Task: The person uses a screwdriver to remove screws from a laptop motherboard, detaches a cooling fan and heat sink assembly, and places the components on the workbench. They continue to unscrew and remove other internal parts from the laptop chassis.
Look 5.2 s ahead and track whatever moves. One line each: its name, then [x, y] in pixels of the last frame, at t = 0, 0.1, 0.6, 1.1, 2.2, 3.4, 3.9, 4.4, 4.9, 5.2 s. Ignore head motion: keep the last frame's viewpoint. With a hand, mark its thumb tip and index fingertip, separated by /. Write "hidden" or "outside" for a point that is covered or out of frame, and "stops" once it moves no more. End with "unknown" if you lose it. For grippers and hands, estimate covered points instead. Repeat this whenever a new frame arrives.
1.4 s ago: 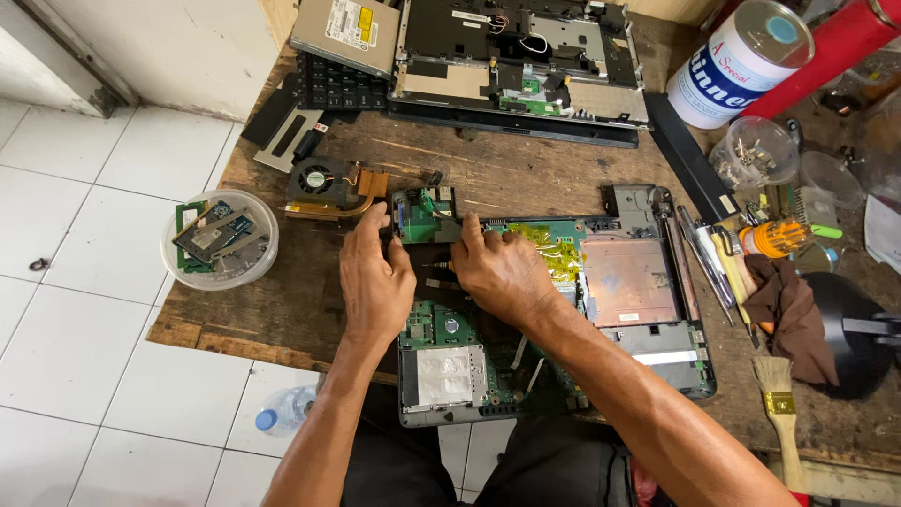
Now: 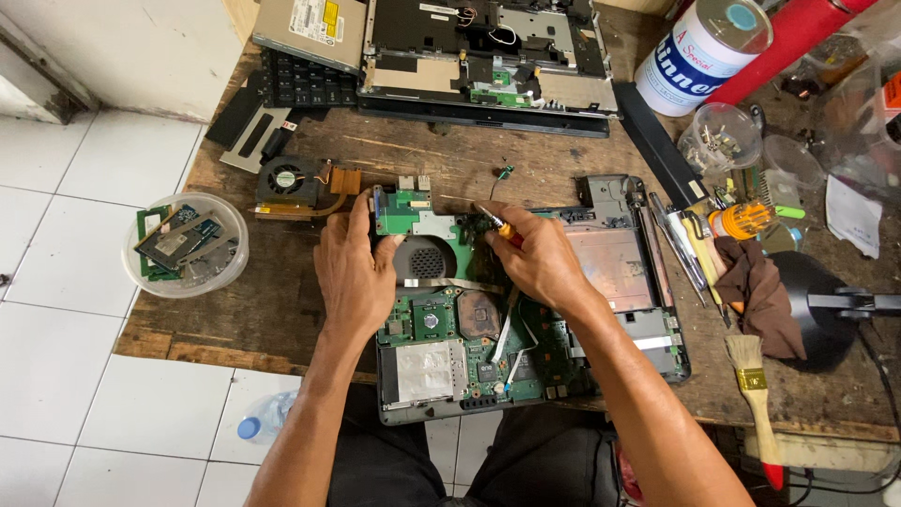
small orange-handled screwdriver: [504, 230] [506, 229] [630, 263] [623, 321] [599, 261] [604, 269] [605, 277] stops
green laptop motherboard with yellow tape: [476, 299] [476, 297] [478, 294] [478, 295] [475, 293] [480, 281] stops
left hand: [397, 233]/[364, 195] [398, 231]/[365, 195] [405, 230]/[368, 190] [410, 233]/[369, 190] [397, 232]/[387, 226] [417, 274]/[392, 281] [410, 259]/[392, 274] [413, 262]/[391, 270] [375, 340]/[367, 303] [370, 338]/[371, 302]
right hand: [493, 240]/[484, 206] [494, 240]/[485, 205] [601, 260]/[600, 249] [602, 317]/[592, 302] [571, 267]/[574, 275] [567, 265]/[568, 257] [562, 282]/[566, 264] [561, 274]/[564, 248] [571, 281]/[572, 248] [572, 281]/[577, 247]

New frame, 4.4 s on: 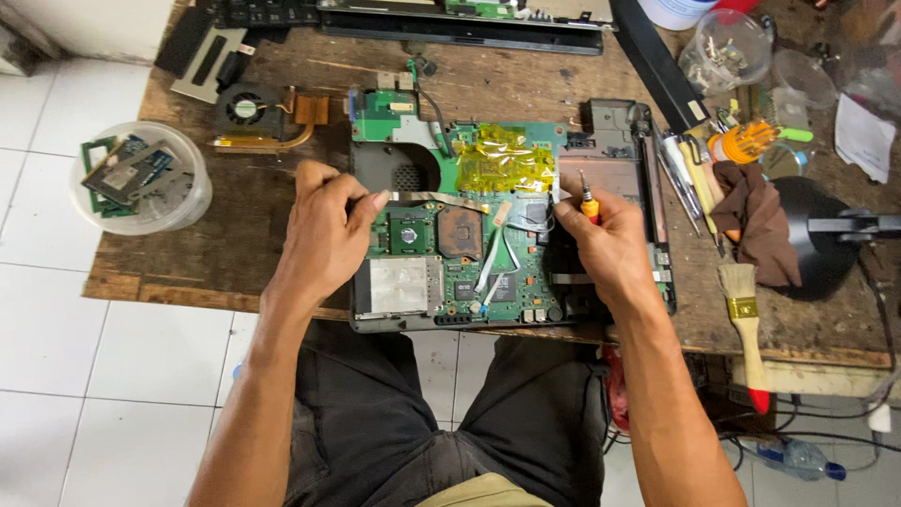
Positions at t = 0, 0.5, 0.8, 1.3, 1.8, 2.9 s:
left hand: [385, 198]/[363, 209] [344, 279]/[335, 241] [340, 278]/[339, 241] [355, 242]/[345, 209] [367, 237]/[368, 207] [354, 217]/[340, 186]
right hand: [543, 207]/[546, 178] [555, 215]/[556, 179] [556, 215]/[561, 178] stops

